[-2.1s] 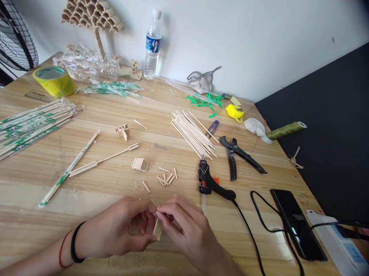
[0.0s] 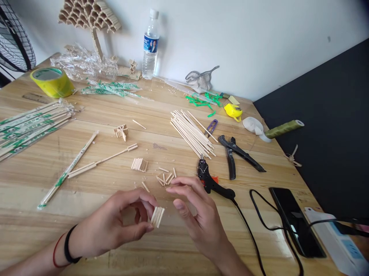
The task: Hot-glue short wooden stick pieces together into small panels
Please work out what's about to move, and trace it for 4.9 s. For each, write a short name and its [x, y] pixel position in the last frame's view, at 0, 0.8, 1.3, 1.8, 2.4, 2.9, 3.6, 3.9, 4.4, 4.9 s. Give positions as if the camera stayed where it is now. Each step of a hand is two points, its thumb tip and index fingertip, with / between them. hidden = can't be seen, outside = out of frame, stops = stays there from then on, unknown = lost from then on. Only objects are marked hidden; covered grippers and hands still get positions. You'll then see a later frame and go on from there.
small flat wooden stick panel: [157, 217] [159, 214] [155, 209] [148, 197] [153, 214] [143, 192] stops
black hot glue gun: [209, 181] [209, 181] [209, 181] [206, 178] [208, 179] [212, 186] [185, 196] [184, 196] [183, 196] [180, 198]
left hand: [154, 227]/[159, 214] [155, 224]/[159, 207] [152, 219]/[154, 203] [146, 205]/[145, 190] [149, 229]/[150, 207] [142, 205]/[142, 185] [143, 200]/[144, 183] [142, 201]/[144, 184] [142, 199]/[145, 183] [142, 198]/[145, 183]
right hand: [175, 202]/[166, 195] [158, 222]/[160, 206] [157, 228]/[156, 196] [209, 174]/[203, 167] [218, 191]/[209, 175] [201, 192]/[190, 189] [179, 206]/[171, 205] [177, 207]/[170, 205] [177, 205]/[167, 207] [178, 208]/[170, 214]

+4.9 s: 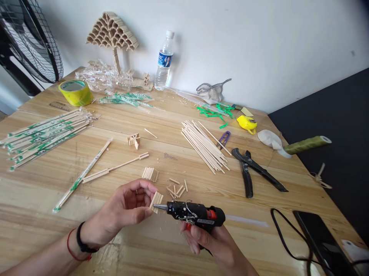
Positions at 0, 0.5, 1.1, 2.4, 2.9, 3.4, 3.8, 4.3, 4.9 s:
small flat wooden stick panel: [156, 202] [158, 209] [157, 211] [155, 211] [154, 203] [155, 201] stops
black hot glue gun: [194, 215] [197, 209] [194, 214] [196, 218] [198, 215] [196, 220] [196, 219] [203, 217] [199, 216]
left hand: [156, 211]/[158, 194] [156, 217]/[159, 201] [154, 217]/[162, 203] [150, 213]/[162, 207] [150, 205]/[159, 196] [151, 205]/[160, 195] [152, 206]/[158, 192] [153, 205]/[155, 190] [153, 206]/[156, 189]
right hand: [192, 225]/[181, 230] [197, 219]/[182, 223] [195, 226]/[179, 229] [197, 232]/[180, 234] [194, 227]/[179, 227] [193, 234]/[176, 230] [193, 233]/[177, 228] [199, 230]/[183, 228] [194, 227]/[179, 221]

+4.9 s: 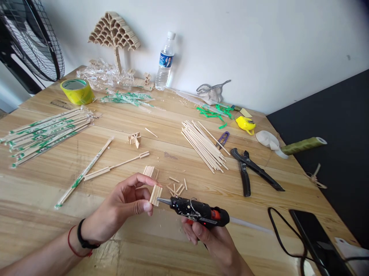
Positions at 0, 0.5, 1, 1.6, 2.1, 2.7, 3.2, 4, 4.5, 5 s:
black hot glue gun: [198, 212] [201, 206] [202, 214] [200, 212] [199, 217] [216, 202] [200, 217] [202, 216] [202, 214] [198, 215]
left hand: [155, 203]/[157, 186] [153, 203]/[159, 188] [154, 202]/[159, 188] [155, 207]/[159, 192] [155, 206]/[158, 191] [156, 203]/[158, 190] [156, 205]/[157, 190] [154, 202]/[157, 189] [154, 206]/[159, 190] [156, 210]/[160, 193]
right hand: [194, 223]/[179, 218] [197, 216]/[182, 214] [200, 226]/[184, 225] [197, 223]/[181, 222] [195, 230]/[181, 226] [210, 211]/[193, 209] [196, 229]/[183, 228] [197, 227]/[185, 222] [197, 224]/[182, 216] [196, 226]/[181, 222]

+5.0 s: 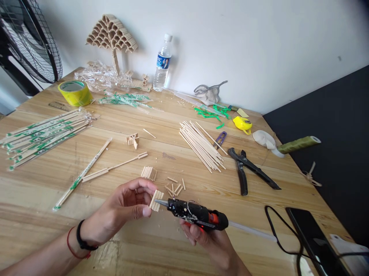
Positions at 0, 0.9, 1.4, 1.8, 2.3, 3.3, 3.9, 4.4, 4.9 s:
small flat wooden stick panel: [156, 200] [155, 198] [155, 198] [155, 197] [156, 199] [164, 221] [169, 218] [171, 219] [195, 196]
black hot glue gun: [196, 215] [196, 217] [196, 218] [199, 218] [198, 216] [211, 202] [201, 217] [197, 214] [222, 196]
left hand: [154, 209]/[158, 193] [154, 203]/[155, 191] [155, 202]/[155, 191] [154, 201]/[154, 190] [155, 207]/[157, 191] [161, 229]/[164, 212] [164, 226]/[169, 208] [166, 228]/[169, 210] [147, 180]/[152, 166]
right hand: [193, 225]/[179, 222] [191, 230]/[181, 230] [191, 230]/[181, 230] [194, 229]/[183, 226] [193, 226]/[180, 224] [195, 206]/[190, 209] [173, 236]/[177, 209] [172, 230]/[177, 209] [197, 206]/[198, 189]

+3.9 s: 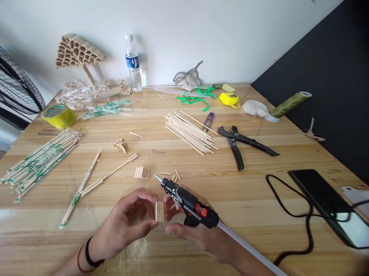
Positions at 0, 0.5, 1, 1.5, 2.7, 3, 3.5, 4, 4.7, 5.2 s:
small flat wooden stick panel: [160, 212] [163, 212] [180, 185] [180, 186] [171, 204] [172, 209] [170, 214] [170, 210] stops
black hot glue gun: [188, 204] [186, 201] [205, 179] [202, 180] [189, 193] [187, 195] [185, 197] [191, 203] [194, 198] [195, 197]
wooden stick panel assembly with frame: [142, 172] [142, 172] [142, 172] [145, 176] [160, 208] [159, 213] [157, 214] [157, 212] [159, 209] [161, 209]
left hand: [156, 221]/[158, 203] [159, 222]/[161, 204] [135, 181]/[137, 168] [145, 184]/[145, 172] [154, 211]/[171, 205] [154, 213]/[171, 208] [159, 217]/[167, 208] [164, 217]/[168, 203] [166, 217]/[168, 199] [170, 220]/[171, 202]
right hand: [163, 228]/[165, 202] [164, 222]/[166, 202] [182, 195]/[184, 178] [181, 195]/[181, 177] [173, 206]/[177, 211] [171, 208]/[176, 218] [169, 212]/[176, 210] [170, 223]/[171, 201] [169, 218]/[172, 198] [169, 220]/[173, 201]

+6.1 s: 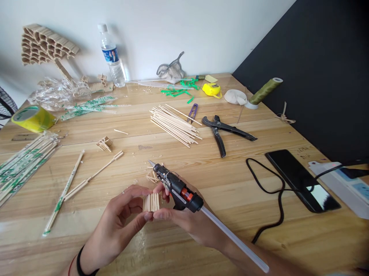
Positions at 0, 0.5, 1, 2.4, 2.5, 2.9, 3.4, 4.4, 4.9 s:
small flat wooden stick panel: [155, 202] [154, 203] [145, 194] [153, 194] [155, 191] hidden hidden hidden hidden
black hot glue gun: [178, 189] [175, 191] hidden [179, 186] [179, 184] [174, 192] [178, 203] stops
wooden stick panel assembly with frame: [147, 203] [146, 205] [147, 198] [145, 197] [143, 191] [128, 181] [134, 189] [136, 194] [135, 194]
left hand: [151, 210]/[157, 195] [152, 212]/[154, 197] [143, 200]/[144, 191] [146, 201]/[147, 190] [138, 195]/[142, 183] [121, 183]/[127, 172] [124, 188]/[133, 177] [129, 197]/[137, 182] [129, 197]/[137, 181]

